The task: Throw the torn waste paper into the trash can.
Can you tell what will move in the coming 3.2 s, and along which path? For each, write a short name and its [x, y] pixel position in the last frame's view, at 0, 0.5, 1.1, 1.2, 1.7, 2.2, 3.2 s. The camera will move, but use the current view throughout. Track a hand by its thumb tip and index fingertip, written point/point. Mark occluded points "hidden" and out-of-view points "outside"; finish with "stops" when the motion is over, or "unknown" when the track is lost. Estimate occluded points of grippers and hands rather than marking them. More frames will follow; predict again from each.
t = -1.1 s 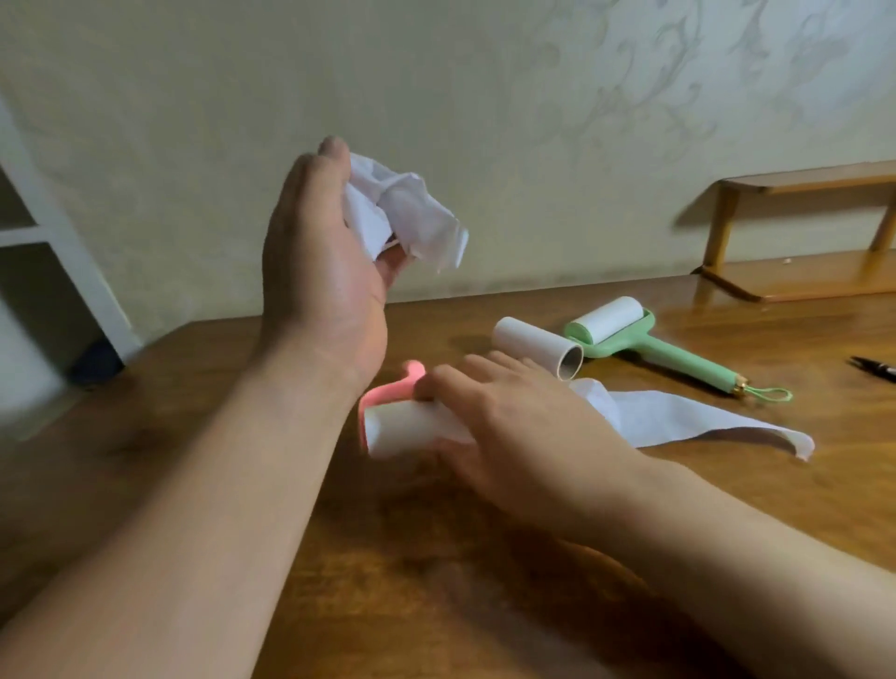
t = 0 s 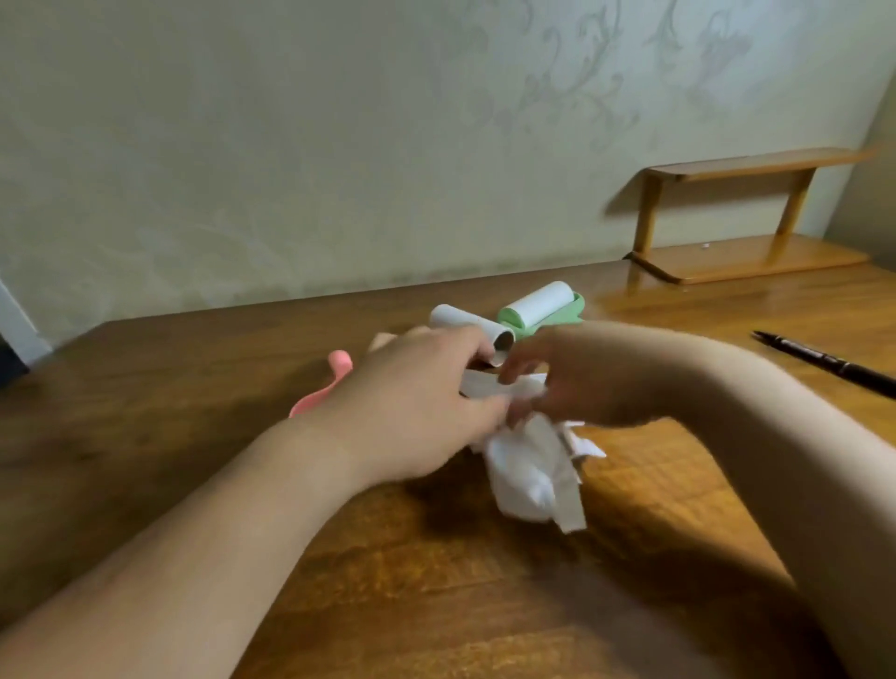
crumpled white paper: [535, 469] [535, 469] [575, 457] [580, 458] [538, 349] [84, 279] outside
long white paper strip: [498, 386] [538, 391] hidden hidden hidden [110, 359] hidden
left hand: [522, 391]/[505, 368] [533, 372]/[528, 386] [602, 462]/[537, 426] [618, 462]/[548, 414] [535, 359]/[527, 286] [45, 266]/[56, 258] outside
right hand: [511, 413]/[500, 394] [515, 422]/[535, 397] [522, 419]/[535, 418] [532, 410]/[542, 417] [512, 326]/[488, 348] [134, 277]/[154, 249] outside

